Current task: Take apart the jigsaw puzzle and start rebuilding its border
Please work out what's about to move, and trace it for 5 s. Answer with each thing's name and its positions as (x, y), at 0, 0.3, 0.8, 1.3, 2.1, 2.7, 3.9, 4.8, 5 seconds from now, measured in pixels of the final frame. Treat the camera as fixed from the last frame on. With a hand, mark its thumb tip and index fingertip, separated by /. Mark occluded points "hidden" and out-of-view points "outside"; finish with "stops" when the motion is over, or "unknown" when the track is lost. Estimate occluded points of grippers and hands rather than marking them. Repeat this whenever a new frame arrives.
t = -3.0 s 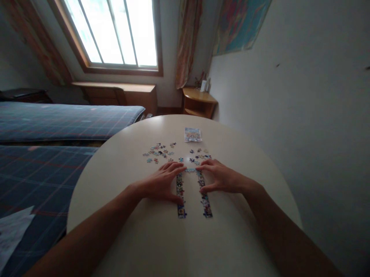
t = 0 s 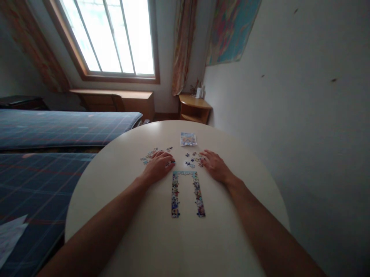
left hand: (174, 164)/(175, 162) (171, 162)/(174, 163) (169, 161)/(173, 162) (168, 160)/(170, 158) (150, 155)/(151, 151) (164, 161)/(164, 156) (153, 160)/(153, 155) (160, 160)/(163, 149) (164, 158)/(165, 149)
right hand: (202, 160)/(199, 154) (198, 162)/(193, 159) (201, 159)/(199, 157) (204, 159)/(201, 154) (208, 159)/(205, 154) (209, 159)/(206, 153) (213, 161)/(210, 159) (210, 161)/(208, 157) (210, 161)/(208, 158)

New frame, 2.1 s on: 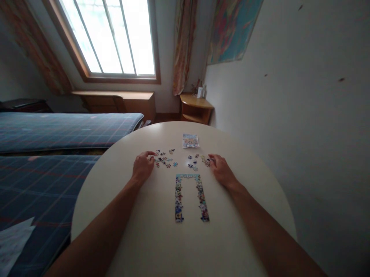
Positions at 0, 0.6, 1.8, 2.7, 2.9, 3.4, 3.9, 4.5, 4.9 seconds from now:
small jigsaw piece: hidden hidden hidden hidden hidden hidden hidden (165, 161) (180, 165)
left hand: (152, 157)/(154, 154) (166, 164)/(167, 158) (155, 163)/(155, 157) (163, 162)/(166, 151) (166, 160)/(167, 152) (167, 160)/(170, 155) (166, 161)/(165, 159) (165, 161)/(166, 159) (178, 161)/(178, 164)
right hand: (211, 161)/(207, 156) (212, 161)/(209, 155) (216, 163)/(212, 161) (213, 163)/(210, 159) (213, 163)/(211, 160) (212, 163)/(210, 160) (212, 163)/(211, 160) (212, 164)/(211, 159) (198, 165)/(195, 162)

